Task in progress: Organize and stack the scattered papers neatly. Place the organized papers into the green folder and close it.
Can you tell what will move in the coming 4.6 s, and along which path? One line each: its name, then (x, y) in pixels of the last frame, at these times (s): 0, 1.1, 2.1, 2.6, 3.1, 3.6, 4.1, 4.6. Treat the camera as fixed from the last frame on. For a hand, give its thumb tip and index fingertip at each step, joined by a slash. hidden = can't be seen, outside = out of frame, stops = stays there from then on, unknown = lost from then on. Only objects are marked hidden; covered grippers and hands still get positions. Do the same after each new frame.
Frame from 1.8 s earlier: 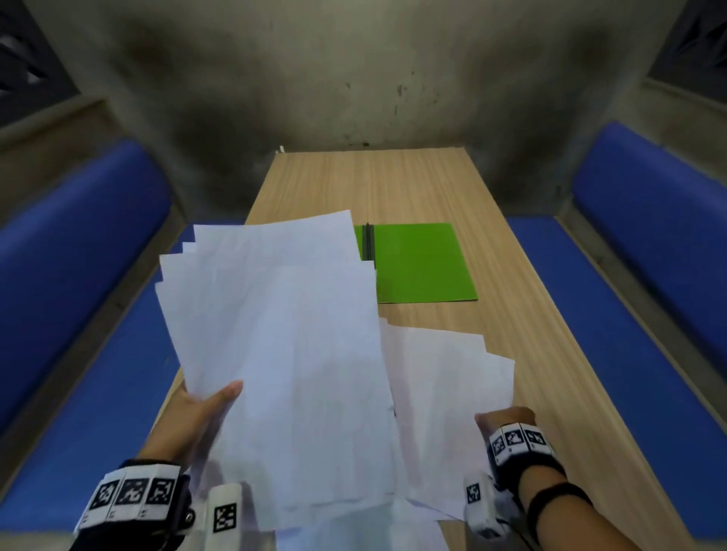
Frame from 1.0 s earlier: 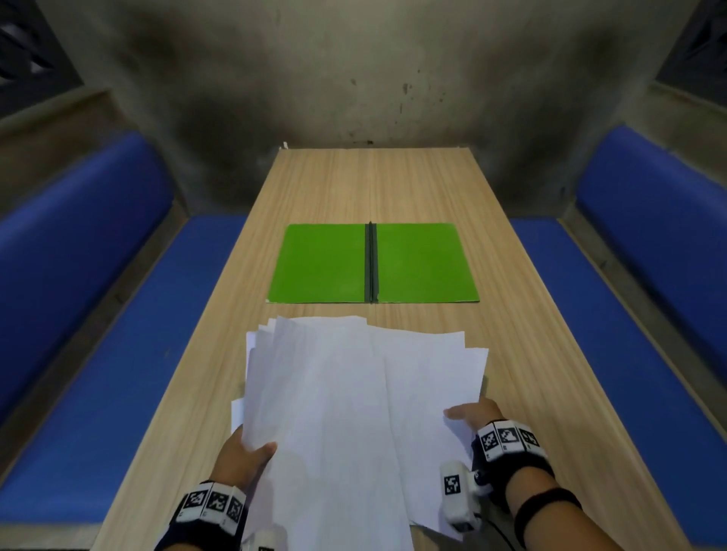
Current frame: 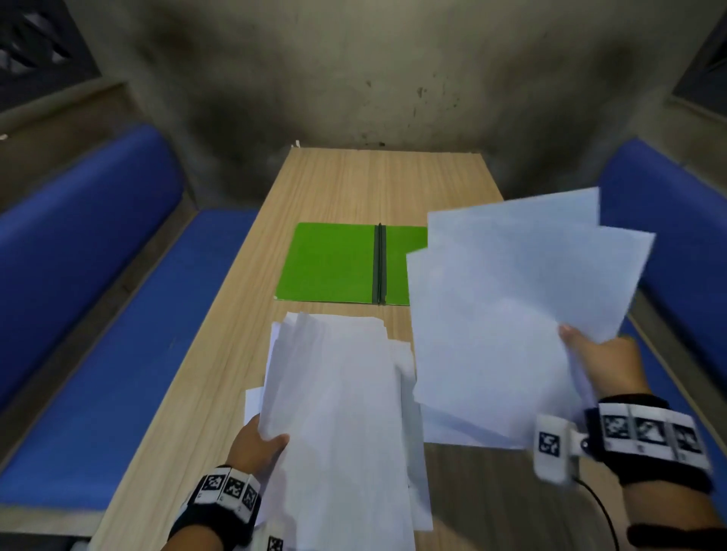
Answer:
stack of white papers: (338, 429) (346, 421) (382, 284) (375, 355) (371, 375) (360, 383) (376, 336) (364, 367)
left hand: (292, 437)/(279, 424) (305, 426)/(289, 427) (326, 358)/(316, 345) (323, 395)/(312, 349) (338, 412)/(323, 365) (321, 413)/(320, 361) (348, 378)/(315, 325) (305, 352)/(302, 323)
right hand: (558, 329)/(562, 324) (399, 420)/(420, 415) (441, 348)/(440, 335) (439, 369)/(445, 336) (428, 386)/(427, 353) (415, 392)/(411, 338) (415, 345)/(419, 325) (420, 364)/(415, 334)

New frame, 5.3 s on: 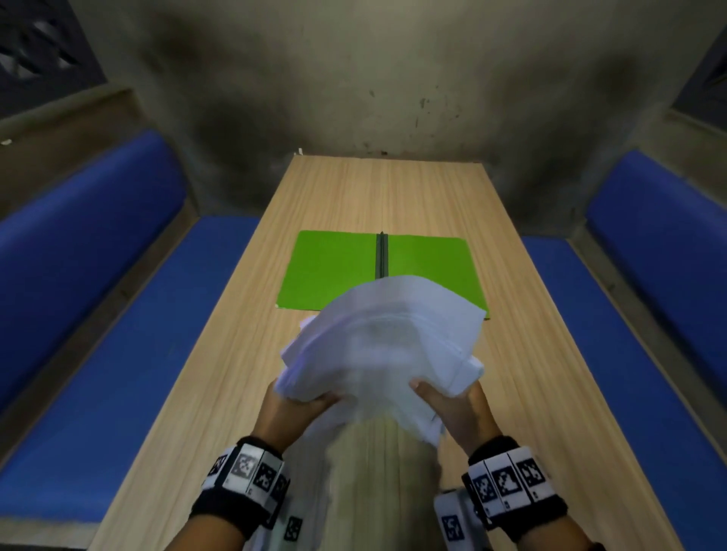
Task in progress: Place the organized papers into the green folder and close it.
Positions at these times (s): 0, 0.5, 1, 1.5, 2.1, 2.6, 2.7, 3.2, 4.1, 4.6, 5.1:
stack of white papers: (384, 352) (399, 328) (394, 324) (393, 348) (385, 359) (371, 374) (370, 374) (381, 392) (417, 379) (409, 336) (397, 361)
left hand: (347, 384)/(328, 370) (328, 434)/(332, 388) (340, 386)/(332, 351) (365, 393)/(340, 355) (337, 367)/(327, 347) (340, 374)/(326, 346) (342, 376)/(329, 347) (350, 368)/(345, 363) (343, 390)/(346, 345) (363, 372)/(342, 353) (340, 379)/(329, 365)
right hand: (414, 376)/(420, 356) (453, 355)/(451, 318) (450, 340)/(454, 331) (424, 380)/(430, 352) (439, 310)/(509, 224) (384, 367)/(385, 298) (383, 380)/(383, 308) (397, 357)/(378, 317) (493, 374)/(478, 339) (454, 362)/(468, 356) (447, 389)/(468, 369)

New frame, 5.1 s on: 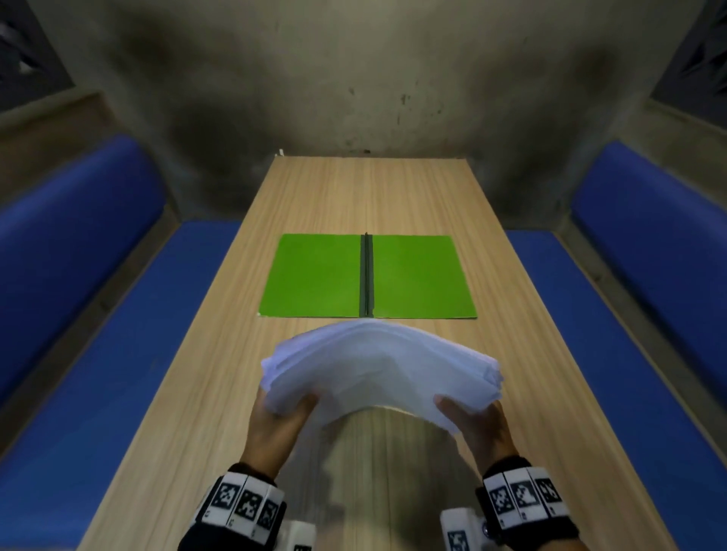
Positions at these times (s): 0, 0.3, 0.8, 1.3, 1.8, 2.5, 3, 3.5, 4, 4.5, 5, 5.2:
stack of white papers: (381, 369) (376, 392) (377, 415) (368, 412) (369, 365) (359, 381) (361, 383) (361, 373) (374, 372) (360, 376) (369, 365) (361, 392)
left hand: (321, 391)/(309, 377) (302, 385)/(257, 338) (304, 396)/(278, 349) (306, 408)/(295, 387) (329, 399)/(316, 376) (303, 392)/(273, 357) (296, 386)/(271, 340) (372, 358)/(374, 325) (330, 362)/(322, 356) (300, 365)/(296, 359) (323, 357)/(302, 335) (325, 387)/(290, 338)
right hand: (433, 396)/(454, 374) (433, 397)/(445, 382) (439, 423)/(446, 405) (430, 409)/(443, 403) (397, 402)/(425, 370) (432, 380)/(434, 342) (439, 370)/(457, 330) (420, 343)/(417, 300) (424, 370)/(447, 311) (415, 366)/(418, 355) (418, 363)/(429, 351) (410, 390)/(424, 362)

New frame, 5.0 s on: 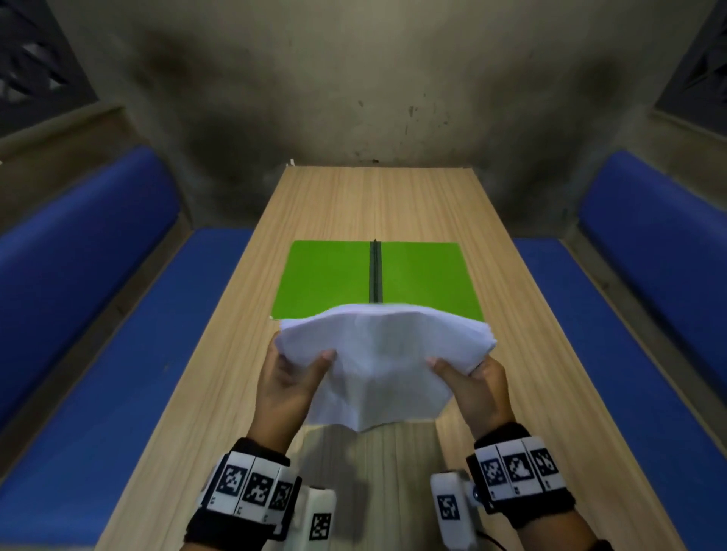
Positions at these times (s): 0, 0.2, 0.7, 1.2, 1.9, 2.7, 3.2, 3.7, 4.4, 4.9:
stack of white papers: (381, 364) (373, 389) (377, 372) (375, 376) (379, 379) (387, 362) (383, 375) (384, 394) (382, 391) (407, 378)
left hand: (337, 354)/(317, 334) (340, 382)/(306, 337) (337, 370)/(291, 313) (311, 316)/(309, 318) (365, 371)/(378, 341) (320, 377)/(323, 369) (314, 365)/(310, 352) (337, 415)/(319, 398) (332, 418)/(320, 409) (347, 379)/(304, 305)
right hand: (428, 363)/(438, 351) (419, 388)/(433, 361) (411, 383)/(421, 359) (413, 381)/(419, 367) (415, 362)/(395, 358) (450, 373)/(452, 360) (444, 396)/(448, 375) (436, 417)/(446, 397) (441, 408)/(454, 393) (473, 355)/(459, 354)

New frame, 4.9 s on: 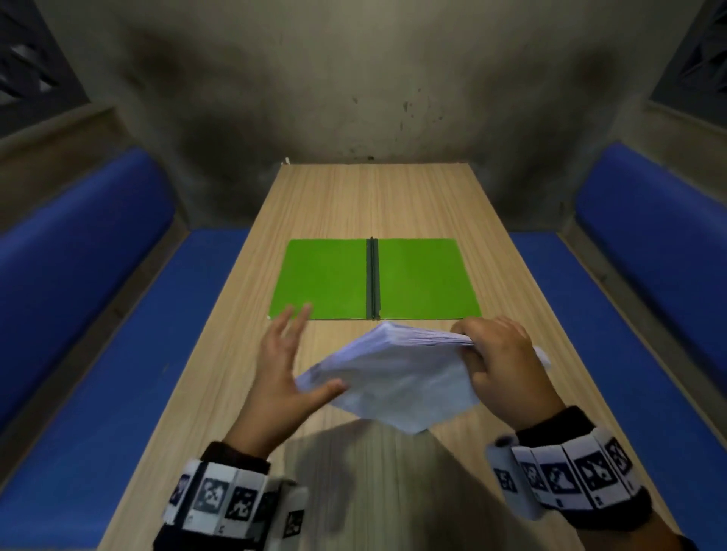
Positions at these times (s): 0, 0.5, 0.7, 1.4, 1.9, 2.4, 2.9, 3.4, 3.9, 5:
stack of white papers: (403, 375) (385, 394) (389, 407) (384, 376) (387, 373) (386, 376) (386, 366) (385, 370) (390, 375) (391, 349)
left hand: (343, 377)/(299, 304) (334, 353)/(340, 352) (340, 363)/(348, 357) (321, 354)/(317, 340) (334, 373)/(327, 361) (341, 376)/(317, 353) (344, 350)/(334, 307) (346, 392)/(338, 389) (347, 408)/(345, 403) (347, 387)/(342, 373)
right hand: (469, 351)/(455, 350) (450, 374)/(476, 307) (449, 375)/(454, 309) (427, 366)/(442, 349) (426, 375)/(437, 367) (432, 357)/(472, 307) (443, 345)/(432, 308) (426, 383)/(425, 370) (426, 404)/(426, 393) (437, 403)/(435, 374)

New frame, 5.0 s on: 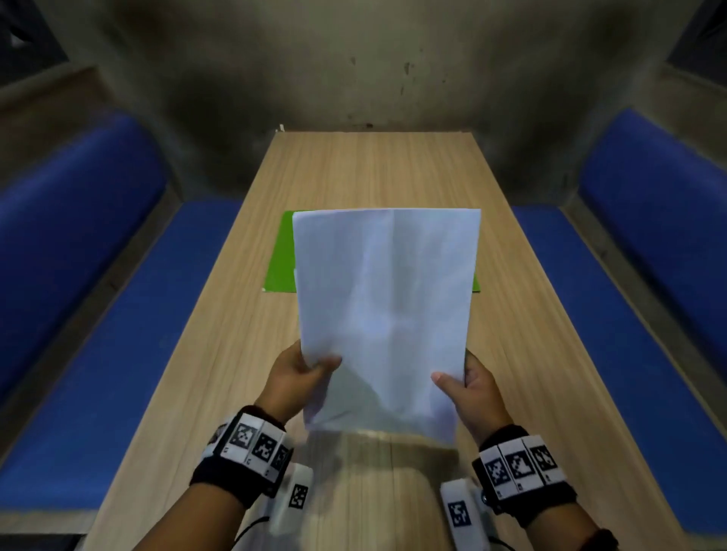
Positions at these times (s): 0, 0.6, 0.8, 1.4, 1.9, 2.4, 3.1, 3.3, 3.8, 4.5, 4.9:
stack of white papers: (386, 322) (408, 316) (408, 289) (399, 290) (381, 305) (399, 309) (397, 281) (384, 286) (367, 288) (388, 299) (387, 334)
left hand: (342, 359)/(336, 345) (334, 377)/(346, 361) (344, 362)/(342, 362) (343, 362)/(340, 356) (357, 352)/(360, 340) (338, 391)/(344, 371) (339, 339)/(343, 319) (331, 342)/(336, 320) (309, 333)/(320, 299) (330, 357)/(339, 347) (343, 373)/(330, 342)
right hand: (432, 374)/(430, 346) (453, 375)/(430, 339) (431, 337)/(431, 331) (431, 342)/(425, 328) (428, 345)/(424, 324) (430, 354)/(423, 336) (433, 335)/(421, 323) (430, 355)/(417, 334) (433, 381)/(412, 359) (416, 337)/(413, 317) (404, 354)/(420, 345)

